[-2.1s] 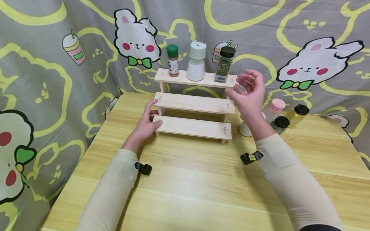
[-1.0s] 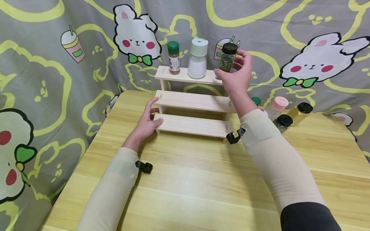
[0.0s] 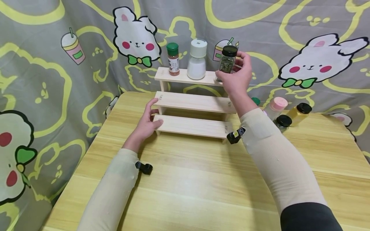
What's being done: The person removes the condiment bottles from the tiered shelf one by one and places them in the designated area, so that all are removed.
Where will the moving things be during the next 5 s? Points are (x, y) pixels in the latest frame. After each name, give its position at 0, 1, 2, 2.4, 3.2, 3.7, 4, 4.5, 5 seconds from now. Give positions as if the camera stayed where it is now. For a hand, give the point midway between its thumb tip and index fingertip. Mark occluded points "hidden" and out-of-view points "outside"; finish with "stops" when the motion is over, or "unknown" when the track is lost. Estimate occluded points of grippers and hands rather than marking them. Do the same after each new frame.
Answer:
black-lidded glass jar of green herbs: (227, 63) (229, 67) (242, 75) (250, 81) (274, 92) (294, 97) (308, 100) (318, 110) (317, 119)
right hand: (226, 60) (228, 66) (241, 73) (250, 78) (275, 90) (296, 96) (309, 100) (319, 110) (319, 119)

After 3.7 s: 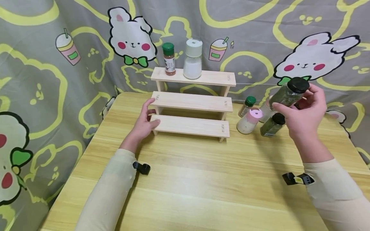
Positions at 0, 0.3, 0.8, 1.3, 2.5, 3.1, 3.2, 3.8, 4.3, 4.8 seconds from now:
black-lidded glass jar of green herbs: (288, 95) (302, 97) (313, 108) (313, 116) (303, 128) (300, 130) stops
right hand: (290, 94) (303, 98) (313, 108) (314, 117) (304, 129) (301, 131) (301, 130) (308, 131) (309, 138) (307, 144)

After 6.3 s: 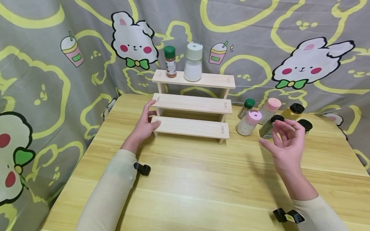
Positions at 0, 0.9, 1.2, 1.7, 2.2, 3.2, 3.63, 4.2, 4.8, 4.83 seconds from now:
right hand: (274, 132) (254, 109) (247, 102) (234, 90) (222, 78) (204, 58) (196, 57) (192, 58) stops

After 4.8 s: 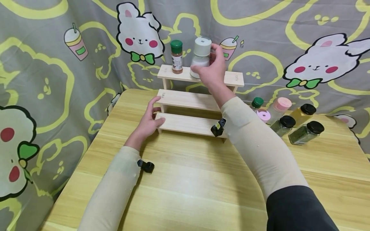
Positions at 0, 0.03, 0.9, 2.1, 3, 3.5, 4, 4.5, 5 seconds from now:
white salt shaker with pale green lid: (201, 58) (201, 58) (201, 64) (214, 81) (234, 105) (248, 118) (257, 129) (260, 138) (261, 144)
right hand: (200, 53) (199, 54) (199, 59) (213, 77) (234, 103) (246, 116) (256, 128) (260, 136) (260, 142)

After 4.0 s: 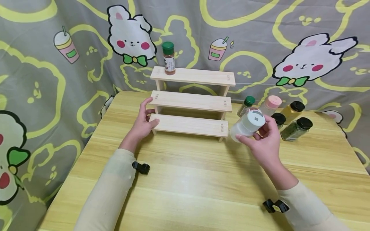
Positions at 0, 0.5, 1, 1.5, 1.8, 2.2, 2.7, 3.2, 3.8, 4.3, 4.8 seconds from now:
white salt shaker with pale green lid: (247, 126) (251, 135) (252, 140) (252, 143) (251, 143) (250, 143) stops
right hand: (248, 125) (251, 134) (252, 140) (251, 142) (251, 143) (251, 143) (256, 137) (260, 125) (254, 110) (240, 99) (221, 87)

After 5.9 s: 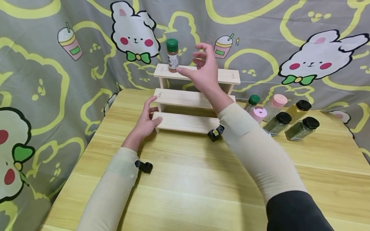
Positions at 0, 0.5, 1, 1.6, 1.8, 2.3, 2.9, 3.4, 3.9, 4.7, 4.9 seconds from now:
green-capped red spice bottle with white label: (172, 56) (172, 56) (172, 56) (174, 55) (175, 56) (176, 59) (182, 62) (188, 66) (196, 70) (222, 80) (230, 84)
right hand: (187, 56) (179, 53) (172, 47) (172, 47) (172, 48) (174, 52) (179, 56) (186, 59) (194, 64) (220, 74) (229, 78)

